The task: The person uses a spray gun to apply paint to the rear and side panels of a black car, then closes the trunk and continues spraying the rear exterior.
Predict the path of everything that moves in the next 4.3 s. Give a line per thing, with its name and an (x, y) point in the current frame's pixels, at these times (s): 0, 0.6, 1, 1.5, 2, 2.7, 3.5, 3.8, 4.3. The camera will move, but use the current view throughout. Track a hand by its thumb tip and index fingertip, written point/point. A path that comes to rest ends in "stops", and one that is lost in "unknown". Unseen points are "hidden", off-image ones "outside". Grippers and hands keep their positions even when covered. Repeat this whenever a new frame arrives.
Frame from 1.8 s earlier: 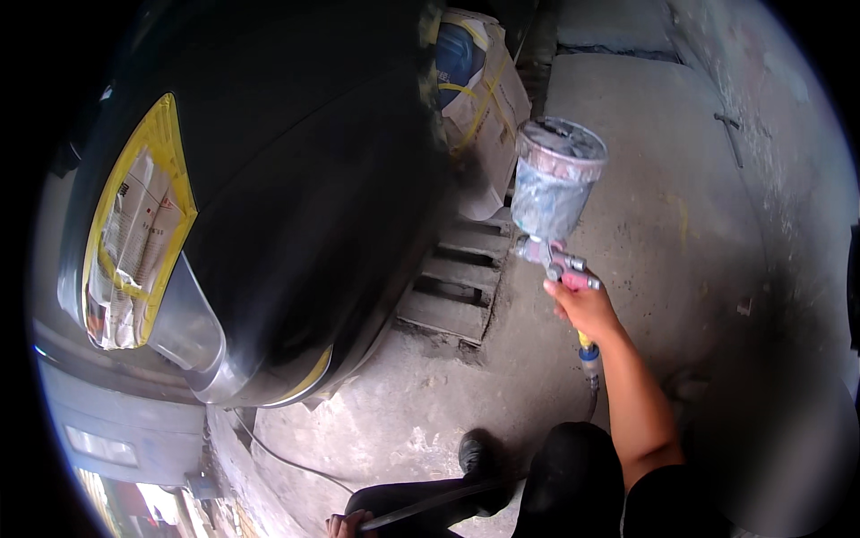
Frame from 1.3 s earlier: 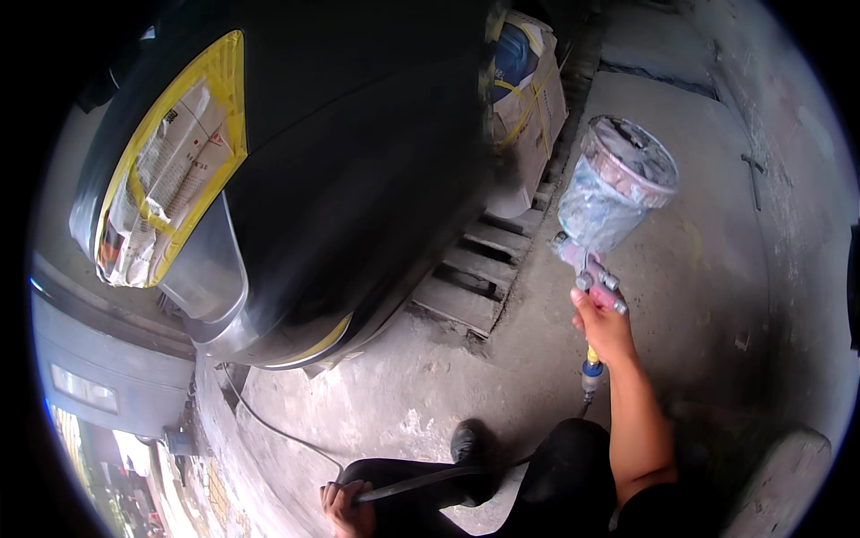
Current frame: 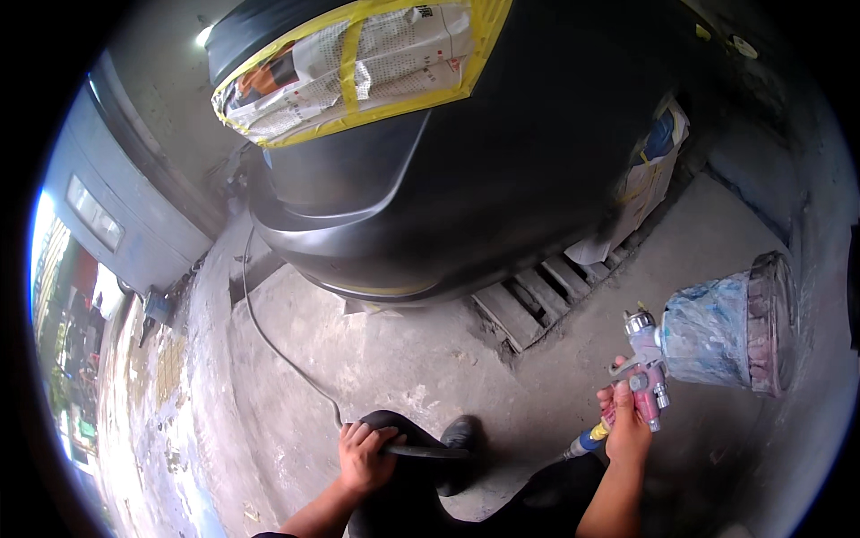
pink spray gun with paint cup: (668, 350) (613, 325) (643, 325) (693, 298) (649, 326) (715, 281) (714, 286) (697, 278) (693, 262)
dark air hose: (417, 452) (430, 440) (432, 432) (438, 431) (424, 498) (458, 494) (528, 528) (546, 471) (620, 488)
left hand: (400, 438)/(394, 432) (412, 427)/(407, 424) (416, 423)/(409, 419) (413, 422)/(411, 416) (380, 477)/(377, 473) (408, 502)/(379, 506) outside (599, 529)/outside (605, 513)/(589, 516)
right hand: (616, 384)/(620, 369) (555, 393)/(554, 380) (581, 379)/(582, 364) (608, 360)/(604, 344) (623, 399)/(611, 403) (703, 311)/(697, 307) (709, 299)/(708, 281) (708, 294)/(708, 280) (707, 288)/(701, 283)

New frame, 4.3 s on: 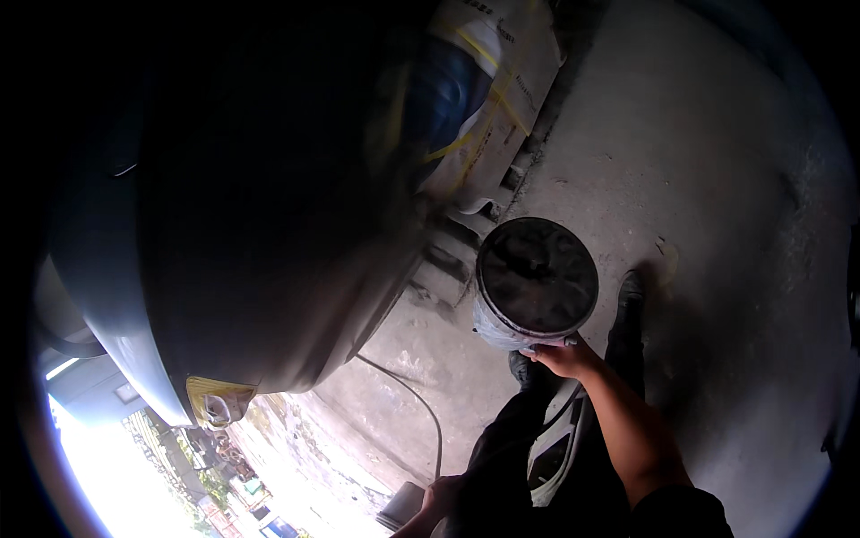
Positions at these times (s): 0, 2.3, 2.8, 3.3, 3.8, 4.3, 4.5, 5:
pink spray gun with paint cup: (527, 299) (569, 344) (676, 206) (571, 201) (622, 160) (638, 52) (688, 70) (649, 181)
dark air hose: (490, 460) (521, 454) (530, 440) (550, 436) (567, 412) (568, 417) (580, 403) (603, 401)
left hand: (463, 484)/(465, 478) (501, 480)/(497, 476) (499, 482)/(495, 477) (502, 476)/(498, 471) (515, 471)/(511, 471) (544, 477)/(537, 479) (557, 468)/(550, 472) (556, 471)/(541, 474)
right hand: (529, 349)/(528, 336) (561, 338)/(565, 314) (633, 269)/(632, 245) (581, 281)/(584, 268) (613, 216)/(613, 216) (631, 95)/(621, 92) (657, 105)/(646, 87) (654, 228)/(649, 206)

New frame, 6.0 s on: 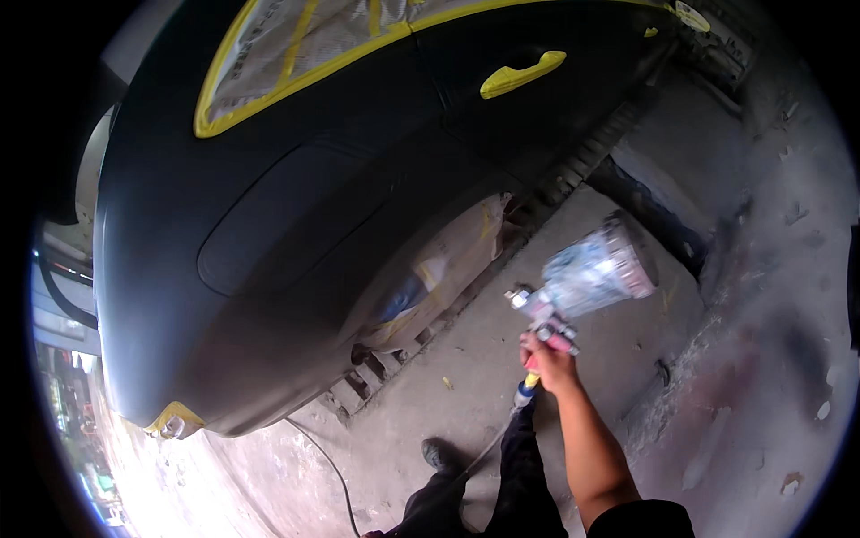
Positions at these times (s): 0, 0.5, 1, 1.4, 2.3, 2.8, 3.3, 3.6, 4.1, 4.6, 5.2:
pink spray gun with paint cup: (560, 296) (563, 277) (584, 266) (564, 249) (567, 230) (573, 229) (592, 223) (605, 226) (607, 227) (585, 257) (579, 267)
dark air hose: (460, 480) (477, 473) (469, 433) (438, 398) (443, 397) (449, 392) (454, 392) (461, 380) (465, 387) (475, 380) (497, 455)
left hand: outside (419, 520)/(403, 528) (425, 461)/(415, 472) (384, 410)/(383, 426) (381, 419)/(383, 434) (395, 406)/(394, 419) (399, 408)/(398, 421) (403, 403)/(402, 414) (405, 406)/(405, 417) (415, 403)/(413, 412) (441, 498)/(438, 505)
right hand: (530, 336)/(526, 342) (549, 309)/(540, 309) (559, 289)/(558, 283) (540, 270)/(538, 278) (548, 250)/(547, 255) (560, 253)/(556, 260) (576, 246)/(572, 251) (587, 249)/(582, 253) (593, 255)/(586, 251) (569, 284)/(562, 278) (552, 317)/(551, 303)

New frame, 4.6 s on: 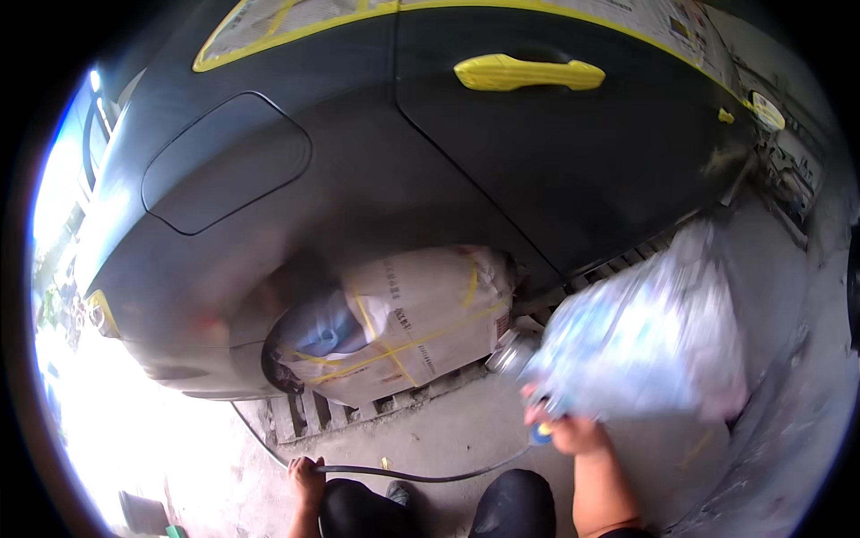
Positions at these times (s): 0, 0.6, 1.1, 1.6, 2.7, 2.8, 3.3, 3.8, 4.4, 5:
pink spray gun with paint cup: (585, 363) (544, 360) (179, 465) (252, 416) (113, 316) (117, 324) (711, 46) outside outside hidden
dark air hose: (403, 476) outside outside outside outside outside (301, 537) outside (328, 537) (293, 520)
left hand: (321, 463)/(313, 471) outside outside outside (195, 526)/(193, 528) (194, 525)/(190, 526) (216, 533)/(210, 533) (228, 534)/(222, 536) (227, 529)/(222, 531) (208, 514)/(209, 520)
right hand: (545, 398)/(540, 387) (466, 431)/(478, 409) (178, 457)/(178, 439) (230, 488)/(247, 467) (100, 423)/(133, 409) (96, 407)/(122, 397) (625, 214)/(600, 287) outside/(327, 65) unknown

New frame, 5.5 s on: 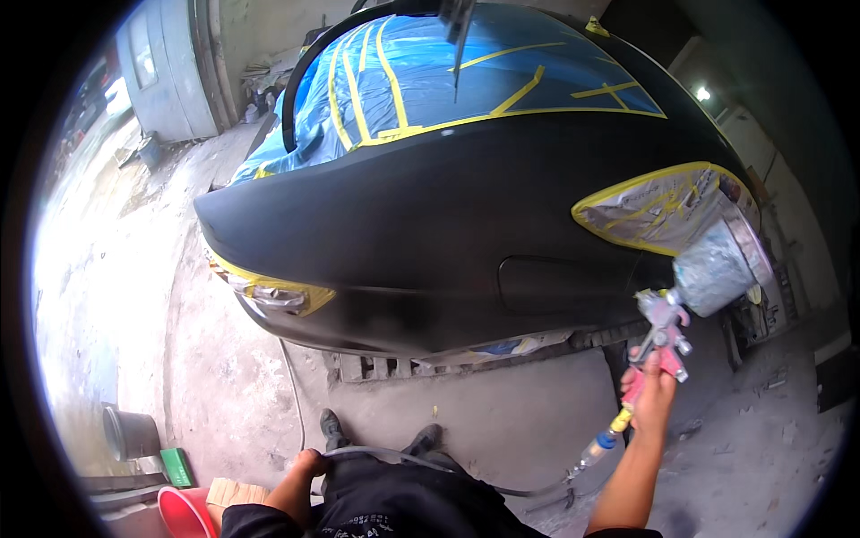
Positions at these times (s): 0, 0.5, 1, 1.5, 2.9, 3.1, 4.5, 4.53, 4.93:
pink spray gun with paint cup: (685, 293) (381, 307) (584, 370) (533, 381) (536, 381) (594, 348) (503, 169) (527, 168) (648, 183)
dark air hose: (403, 456) (357, 462) (358, 449) (354, 438) (354, 438) (354, 438) (394, 481) (389, 479) (362, 470)
left hand: (328, 464)/(315, 464) (274, 476)/(266, 480) (287, 452)/(281, 443) (346, 295)/(348, 276) (384, 313)/(381, 305) (370, 397)/(366, 389) (347, 455)/(346, 451) (341, 452)/(338, 447) (291, 442)/(285, 440)
right hand: (654, 352)/(634, 354) (359, 400)/(351, 382) (519, 441)/(505, 420) (474, 442)/(466, 428) (491, 425)/(489, 411) (537, 398)/(527, 387) (479, 255)/(472, 277) (501, 248)/(493, 267) (627, 200)/(616, 224)

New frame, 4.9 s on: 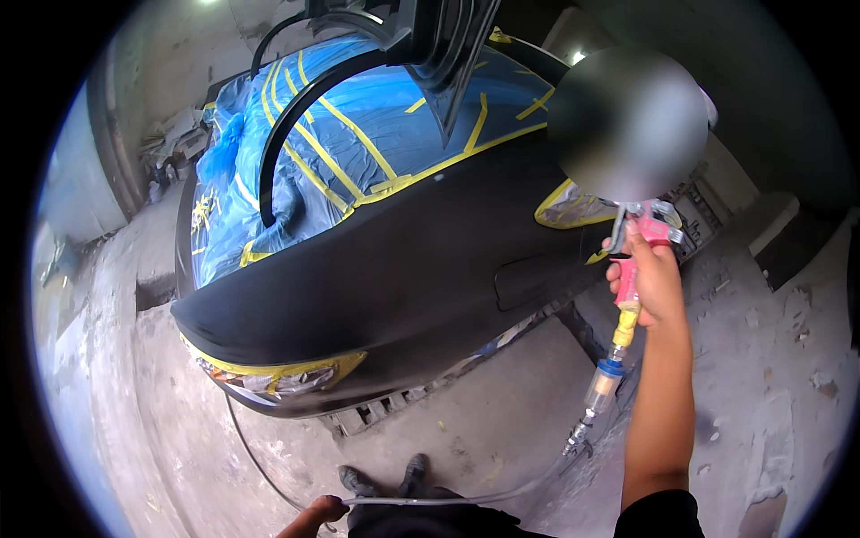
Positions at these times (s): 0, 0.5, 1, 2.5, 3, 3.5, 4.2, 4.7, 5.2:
pink spray gun with paint cup: (638, 208) (538, 152) (608, 187) (685, 234) (633, 284) (480, 307) (584, 408) (334, 530) (400, 488)
dark air hose: (427, 502) (413, 502) (418, 504) (446, 453) (446, 483) (369, 505) (326, 513) (278, 518) (254, 519)
left hand: (349, 510)/(340, 511) (339, 506)/(327, 507) (346, 515)/(333, 516) (372, 506)/(361, 504) (379, 510)/(361, 511) (327, 521)/(316, 525) (269, 527)/(264, 529) (238, 526)/(230, 525) (192, 508)/(190, 502)
right hand: (631, 224)/(619, 236) (539, 198)/(533, 225) (608, 218)/(590, 227) (659, 257)/(652, 266) (620, 326)/(605, 328) (483, 387)/(474, 393) (542, 454)/(532, 446) (321, 529)/(322, 520) (353, 505)/(353, 507)

